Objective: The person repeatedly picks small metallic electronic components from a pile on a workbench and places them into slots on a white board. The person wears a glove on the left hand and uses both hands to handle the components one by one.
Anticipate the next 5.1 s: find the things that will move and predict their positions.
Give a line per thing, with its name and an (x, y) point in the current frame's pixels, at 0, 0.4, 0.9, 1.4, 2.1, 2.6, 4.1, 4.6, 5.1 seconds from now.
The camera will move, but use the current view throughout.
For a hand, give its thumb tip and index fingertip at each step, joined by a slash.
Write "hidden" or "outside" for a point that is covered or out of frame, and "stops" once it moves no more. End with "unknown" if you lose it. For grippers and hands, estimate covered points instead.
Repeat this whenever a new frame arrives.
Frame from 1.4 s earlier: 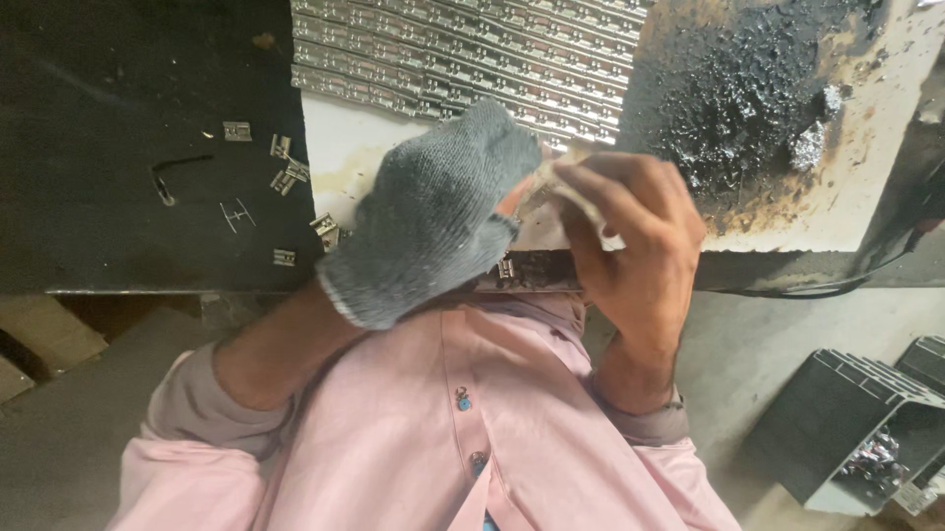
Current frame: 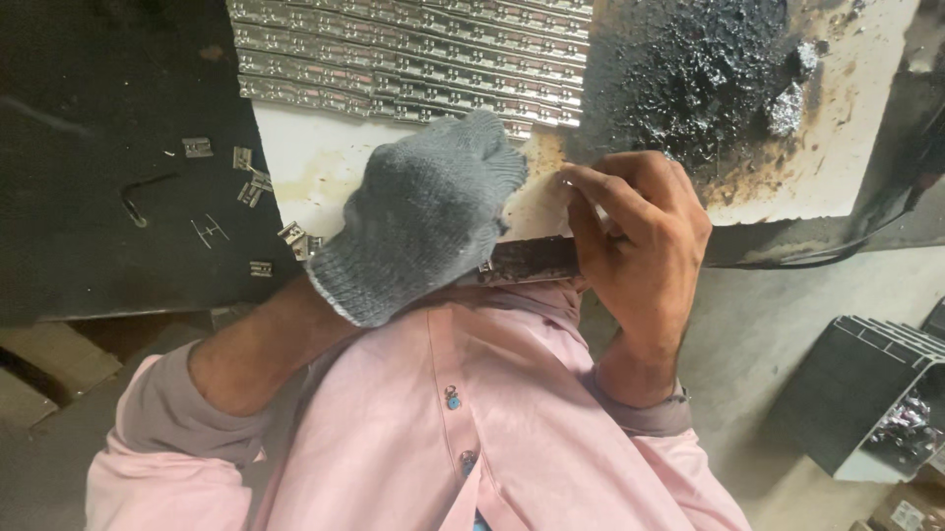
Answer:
small metal component: (569, 183) (570, 138) (555, 135) stops
left hand: (507, 200)/(506, 171) (533, 184)/(540, 140) (476, 229)/(471, 192) (361, 206)/(358, 171) (297, 148)/(274, 111) (297, 133)/(269, 108) (299, 118)/(256, 51) (314, 230)/(298, 203) (351, 193)/(331, 146)
right hand: (579, 193)/(574, 167) (579, 160)/(585, 126) (530, 215)/(530, 182) (465, 202)/(458, 192) (349, 143)/(324, 125) (343, 132)/(323, 115) (448, 171)/(438, 145) (410, 179)/(385, 170) (408, 186)/(390, 156)

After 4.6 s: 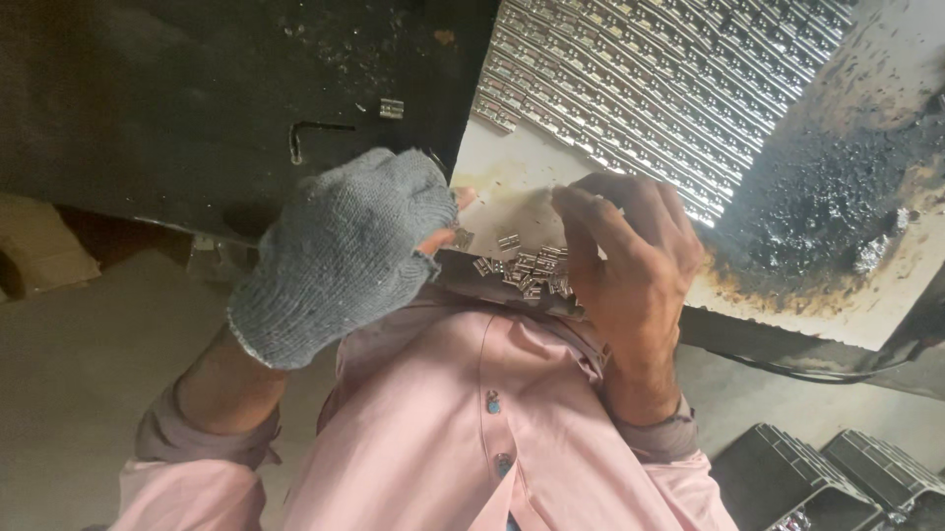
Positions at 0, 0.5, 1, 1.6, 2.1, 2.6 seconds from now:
small metal component: hidden (511, 161) (509, 167) (527, 136) stops
small metal component: hidden hidden hidden hidden (546, 257) (556, 239)
left hand: (456, 225)/(453, 197) (500, 203)/(509, 159) (497, 201)/(504, 157) (522, 160)/(526, 127) (494, 237)/(498, 210) (506, 234)/(515, 212)
right hand: (563, 211)/(556, 199) (551, 214)/(558, 186) (561, 202)/(552, 173) (557, 167)/(557, 143) (563, 254)/(563, 239) (584, 247)/(576, 233)

